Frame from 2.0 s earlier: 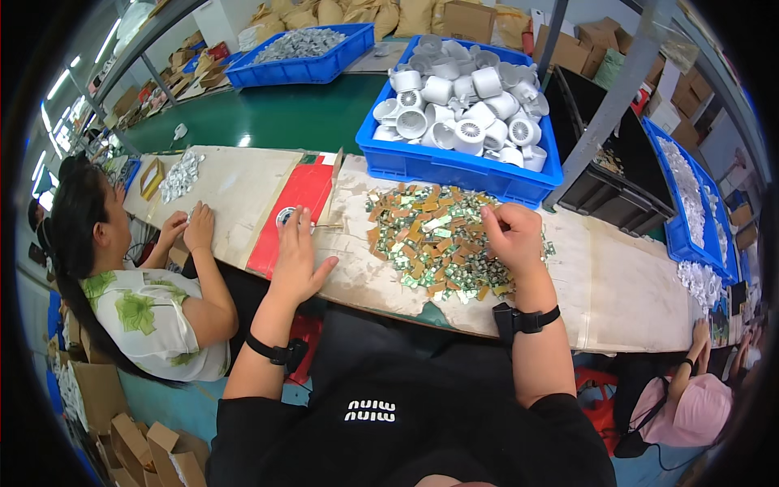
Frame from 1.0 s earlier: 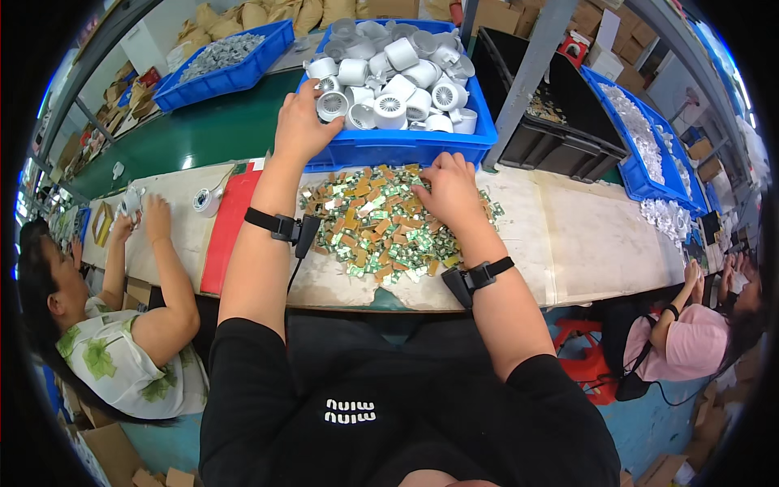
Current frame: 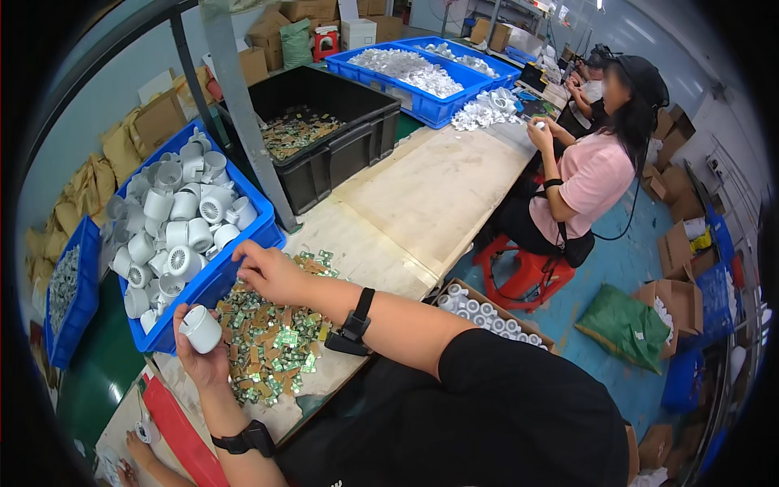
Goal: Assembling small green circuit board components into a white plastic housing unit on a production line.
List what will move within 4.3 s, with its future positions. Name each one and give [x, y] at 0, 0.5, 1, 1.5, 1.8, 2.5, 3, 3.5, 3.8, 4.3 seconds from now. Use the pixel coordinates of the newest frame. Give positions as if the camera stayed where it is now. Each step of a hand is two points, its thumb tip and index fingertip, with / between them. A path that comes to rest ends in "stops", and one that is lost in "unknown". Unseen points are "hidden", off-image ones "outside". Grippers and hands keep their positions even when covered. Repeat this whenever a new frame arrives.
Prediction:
left hand: [175, 335]/[182, 302] [178, 326]/[186, 304] [184, 327]/[192, 303] [187, 328]/[189, 306] [190, 327]/[188, 306] [188, 321]/[182, 302] [196, 319]/[192, 302] [201, 317]/[194, 300] stops

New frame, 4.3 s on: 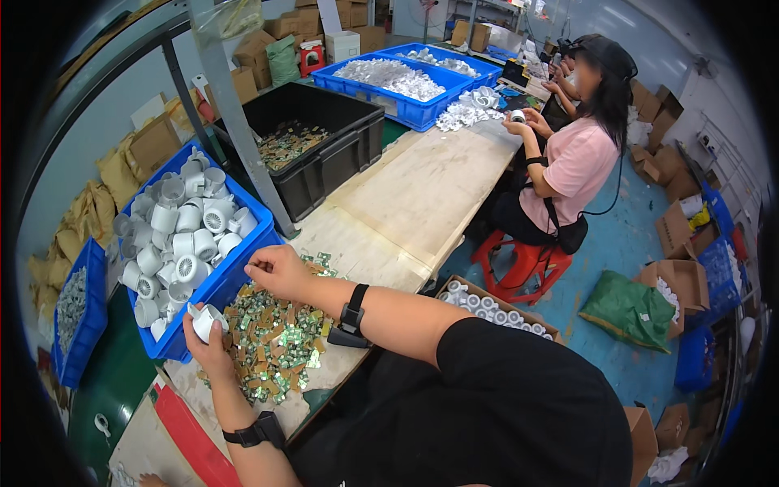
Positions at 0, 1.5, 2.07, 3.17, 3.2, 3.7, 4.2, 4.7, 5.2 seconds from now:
white plastic housing: [209, 324] [224, 310] [224, 308] [236, 326] [237, 329] [234, 346] [246, 345] stops
white fan motor insert with wire: hidden [386, 176] [228, 294] [238, 321] [239, 325] hidden hidden hidden hidden
small green circuit board: [260, 267] hidden [242, 307] [258, 349] [260, 351] [245, 284] [242, 296] [246, 315] [248, 316]
left hand: [214, 322]/[197, 305] [240, 310]/[214, 298] [234, 312]/[215, 291] [252, 321]/[217, 294] [248, 318]/[210, 294] [208, 320]/[207, 302] [230, 321]/[240, 312] [246, 328]/[252, 329] [251, 331]/[249, 335]
right hand: [247, 271]/[253, 271] [379, 182]/[379, 179] [248, 314]/[239, 309] [263, 350]/[257, 347] [265, 351]/[258, 348] [249, 282]/[243, 285] [243, 291]/[240, 291] [243, 309]/[248, 309] [248, 313]/[259, 311]

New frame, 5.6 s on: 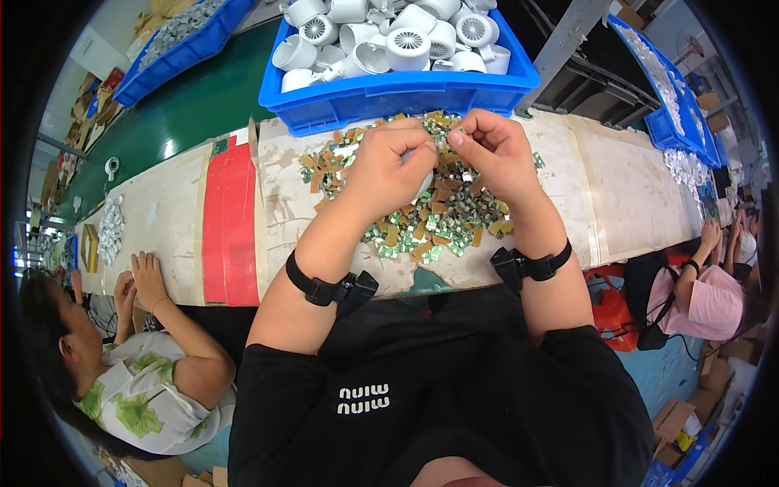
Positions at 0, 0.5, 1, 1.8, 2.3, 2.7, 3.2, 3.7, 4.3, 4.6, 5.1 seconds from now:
white plastic housing: [420, 181] [408, 165] [406, 176] [349, 155] [318, 145] [228, 183] [168, 218] [169, 214] [169, 214] [169, 214] hidden
small green circuit board: [443, 141] [435, 146] [435, 160] hidden hidden hidden hidden [182, 175] [182, 175] [182, 175] hidden
left hand: [430, 150]/[427, 158] [423, 153]/[417, 156] [424, 171]/[417, 171] [431, 169]/[424, 166] [337, 133]/[334, 127] [250, 212]/[227, 195] [222, 196]/[185, 179] [345, 326]/[330, 332] [328, 297]/[322, 300] [335, 350]/[323, 353] [334, 280]/[321, 276]
right hand: [447, 136]/[461, 148] [442, 145]/[446, 149] [440, 157]/[447, 162] [443, 159]/[464, 164] [458, 122]/[464, 126] [439, 143]/[448, 148] [431, 157]/[443, 164] [431, 157]/[443, 164] [441, 114]/[452, 118] [459, 108]/[467, 114] [474, 314]/[473, 307]

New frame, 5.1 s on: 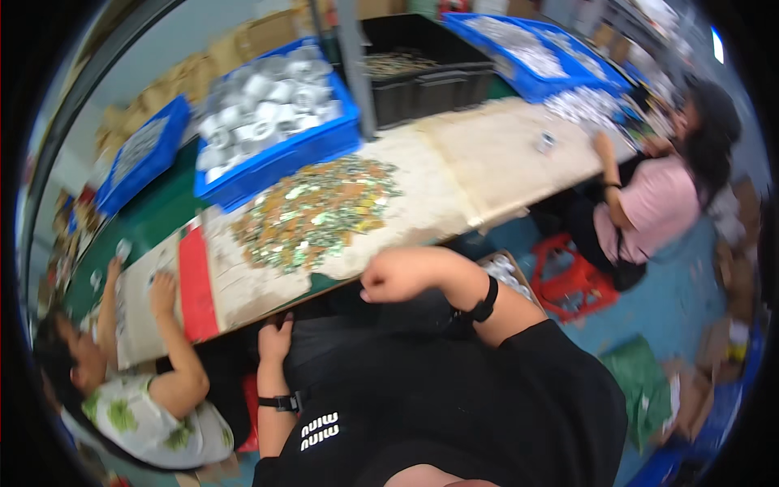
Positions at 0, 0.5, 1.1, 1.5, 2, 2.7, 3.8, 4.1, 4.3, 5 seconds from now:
white plastic housing: [262, 131] [262, 131] [262, 131] [262, 131] [269, 117] [282, 168] [281, 202] [283, 198] [288, 195] [304, 208]
white fan motor insert with wire: [545, 142] [545, 142] [545, 142] [551, 149] [360, 119] [306, 156] hidden hidden hidden hidden
small green circuit board: hidden hidden hidden hidden hidden hidden hidden [321, 206] [322, 196] [303, 164]
left hand: [288, 316]/[281, 318] [306, 307]/[298, 316] [313, 350]/[303, 360] [310, 278]/[311, 278] [282, 133]/[258, 110] [299, 174]/[279, 155] [254, 180]/[276, 171] [254, 170]/[273, 162] [264, 163]/[274, 157] [301, 177]/[303, 181]
right hand: [373, 297]/[378, 295] [437, 295]/[448, 296] [504, 232]/[498, 224] [554, 159]/[538, 129] [361, 128]/[368, 103] [310, 161]/[305, 141] [310, 193]/[305, 171] [322, 205]/[329, 201] [322, 192]/[324, 189] [311, 157]/[302, 148]

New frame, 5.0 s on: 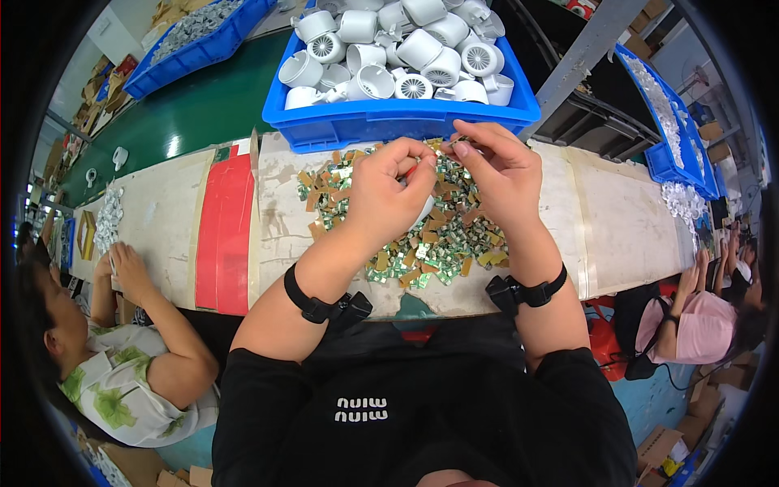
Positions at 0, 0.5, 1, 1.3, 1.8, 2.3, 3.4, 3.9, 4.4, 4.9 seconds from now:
white plastic housing: [421, 206] [406, 185] hidden hidden hidden [211, 246] hidden hidden hidden hidden
small green circuit board: [447, 147] [444, 151] [440, 162] [440, 154] hidden hidden hidden hidden hidden hidden
white plastic housing: [301, 69] [301, 69] [301, 69] [301, 69] [301, 69] [301, 69] [312, 51] [364, 108] [353, 104] [403, 118]
small green circuit board: hidden hidden hidden hidden hidden hidden hidden hidden [438, 160] [459, 149]
left hand: [432, 161]/[432, 166] [433, 165]/[431, 167] [427, 162]/[423, 164] [427, 159]/[421, 162] [267, 148]/[262, 151] [265, 235]/[230, 213] [329, 57]/[306, 41] [340, 128]/[351, 78] [321, 96]/[380, 80] [364, 102]/[404, 93]
right hand: [463, 145]/[455, 125] [448, 157]/[451, 143] [445, 159]/[441, 155] [444, 158]/[440, 152] [457, 142]/[453, 131] [458, 146]/[453, 137] [454, 147]/[448, 145] [453, 152]/[446, 143] [442, 161]/[440, 153] [463, 140]/[455, 129]

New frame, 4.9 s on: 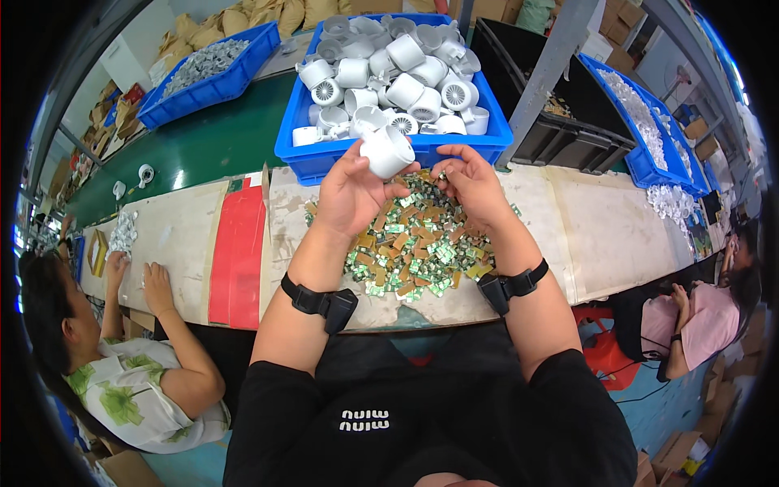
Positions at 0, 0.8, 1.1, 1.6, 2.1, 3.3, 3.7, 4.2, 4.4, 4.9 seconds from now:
white plastic housing: [387, 152] [393, 200] [374, 189] [379, 185] [404, 191] [398, 183] [397, 190] [398, 186] [397, 186] [395, 175]
small green circuit board: [441, 177] [419, 190] [408, 177] [424, 167] [417, 176] [414, 182] [415, 186] [413, 185] [412, 185] [418, 182]
left hand: [355, 140]/[388, 131] [411, 192]/[410, 186] [401, 177]/[397, 180] [399, 178]/[384, 161] [419, 201]/[410, 168] [405, 197]/[404, 160] [407, 202]/[408, 168] [405, 200]/[408, 165] [404, 201]/[406, 162] [405, 187]/[392, 149]
right hand: [443, 168]/[436, 159] [423, 196]/[426, 138] [413, 187]/[412, 165] [427, 168]/[422, 167] [414, 182]/[410, 175] [417, 184]/[411, 178] [415, 192]/[417, 180] [416, 192]/[416, 183] [416, 192]/[417, 181] [417, 188]/[418, 176]

